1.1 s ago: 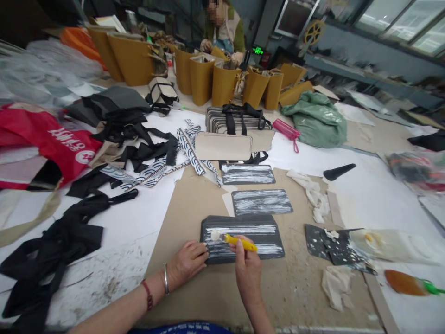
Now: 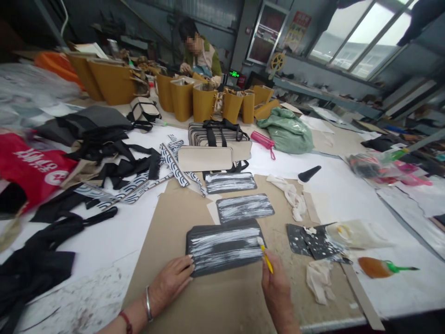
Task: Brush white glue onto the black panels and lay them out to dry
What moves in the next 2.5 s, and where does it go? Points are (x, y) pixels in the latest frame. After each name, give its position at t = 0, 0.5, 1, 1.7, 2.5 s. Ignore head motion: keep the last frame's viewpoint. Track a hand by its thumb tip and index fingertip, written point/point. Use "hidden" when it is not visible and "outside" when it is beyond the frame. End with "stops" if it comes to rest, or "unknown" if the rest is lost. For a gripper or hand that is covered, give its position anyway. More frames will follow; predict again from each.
yellow-handled glue brush: (266, 256) (214, 252) (230, 256) (252, 261) (241, 258)
left hand: (188, 275)/(194, 269) (189, 277)/(193, 270) (188, 280)/(193, 270) (181, 253)/(188, 243) (180, 252)/(191, 237)
right hand: (259, 264)/(258, 252) (217, 252)/(213, 247) unknown

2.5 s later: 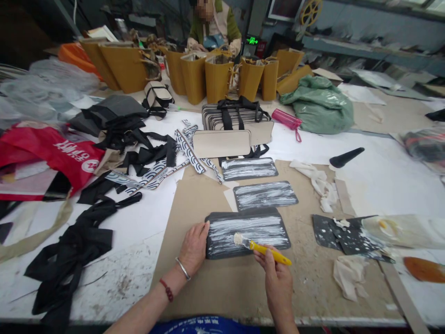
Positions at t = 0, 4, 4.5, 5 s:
yellow-handled glue brush: (262, 250) hidden hidden (387, 295)
black rectangular panel: (248, 236) (156, 169) stops

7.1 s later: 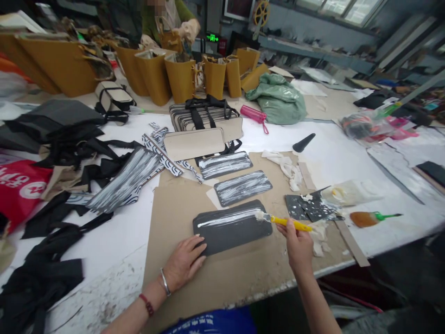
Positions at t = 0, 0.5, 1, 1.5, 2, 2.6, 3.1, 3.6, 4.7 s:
yellow-handled glue brush: (244, 232) (222, 251) (291, 238) (275, 241) (246, 243) (212, 256) (244, 221) (246, 230) (271, 232)
left hand: (202, 256)/(207, 246) (192, 245)/(204, 243) (200, 255)/(206, 246) (199, 257)/(205, 247) (198, 258)/(205, 247) (199, 259)/(200, 254) (199, 257)/(199, 255) (198, 257)/(199, 255) (190, 231)/(196, 226)

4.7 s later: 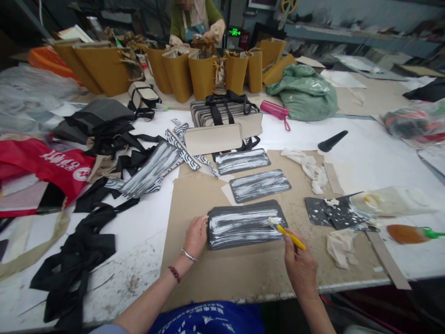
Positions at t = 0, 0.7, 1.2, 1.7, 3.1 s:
black rectangular panel: (247, 225) (247, 228) (252, 222) (247, 225) (201, 172)
left hand: (204, 223)/(210, 219) (213, 219)/(212, 222) (216, 222)/(213, 221) (219, 224)/(217, 228) (158, 172)/(161, 173)

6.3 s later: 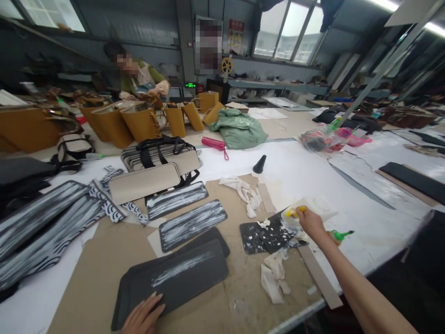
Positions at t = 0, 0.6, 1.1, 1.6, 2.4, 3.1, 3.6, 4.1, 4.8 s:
yellow-handled glue brush: (296, 212) (278, 232) (252, 260) (147, 286) (214, 261) (205, 289) (233, 264) (201, 267) (215, 265)

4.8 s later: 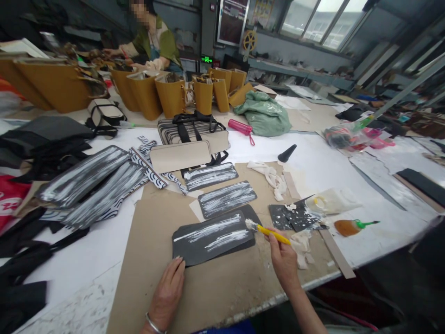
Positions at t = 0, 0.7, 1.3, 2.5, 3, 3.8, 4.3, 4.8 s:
yellow-handled glue brush: (268, 232) (259, 242) (249, 227) (210, 244) (173, 263) (203, 260) (222, 273) (210, 268)
left hand: (181, 276)/(187, 261) (180, 274)/(187, 263) (179, 274)/(186, 264) (179, 271)/(189, 261) (180, 275)/(190, 260) (163, 274)/(175, 259) (173, 279)/(184, 268) (180, 269)/(183, 270)
right hand: (271, 235)/(268, 230) (261, 248)/(257, 239) (252, 231)/(248, 223) (215, 250)/(205, 239) (180, 266)/(166, 258) (205, 261)/(207, 254) (226, 273)/(226, 268) (215, 268)/(214, 263)

